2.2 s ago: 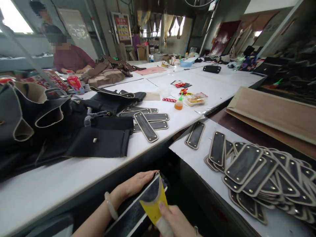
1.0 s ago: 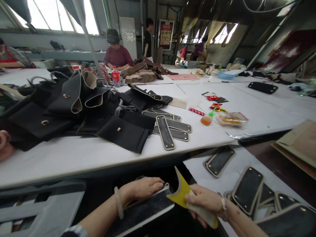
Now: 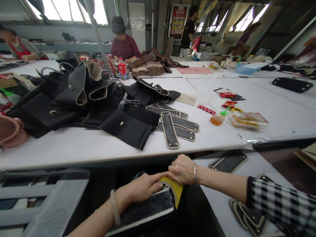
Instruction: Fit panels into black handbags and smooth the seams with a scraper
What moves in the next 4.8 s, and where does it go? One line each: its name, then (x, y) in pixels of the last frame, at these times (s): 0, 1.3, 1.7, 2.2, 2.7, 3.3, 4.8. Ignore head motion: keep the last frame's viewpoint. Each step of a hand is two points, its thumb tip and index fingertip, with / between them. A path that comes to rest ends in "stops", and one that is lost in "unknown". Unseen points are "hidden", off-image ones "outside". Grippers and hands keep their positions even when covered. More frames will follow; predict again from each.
yellow scraper: (174, 186) (170, 200) (184, 195) (167, 186) (127, 193) (102, 200) (126, 200)
black handbag: (143, 209) (139, 212) (143, 208) (137, 212) (137, 213) (127, 213) (142, 212)
left hand: (164, 186)/(169, 175) (161, 182)/(164, 191) (161, 189)/(154, 198) (102, 189)/(115, 186) (86, 224)/(104, 204) (85, 226)/(85, 204) (93, 212)/(106, 199)
right hand: (165, 173)/(175, 173) (163, 184)/(173, 189) (180, 180)/(186, 193) (164, 176)/(162, 176) (118, 183)/(131, 183) (84, 207)/(102, 189) (113, 188)/(129, 183)

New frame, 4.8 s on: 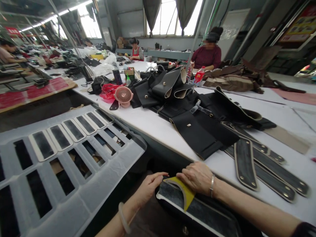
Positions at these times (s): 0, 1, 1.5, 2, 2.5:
yellow scraper: (185, 190) (157, 218) (158, 211) (157, 208) (161, 212)
black handbag: (195, 214) (192, 208) stops
right hand: (179, 172)/(188, 179) (156, 204)/(144, 209) (158, 198)/(145, 200) (161, 197)/(145, 198) (162, 199)/(146, 208)

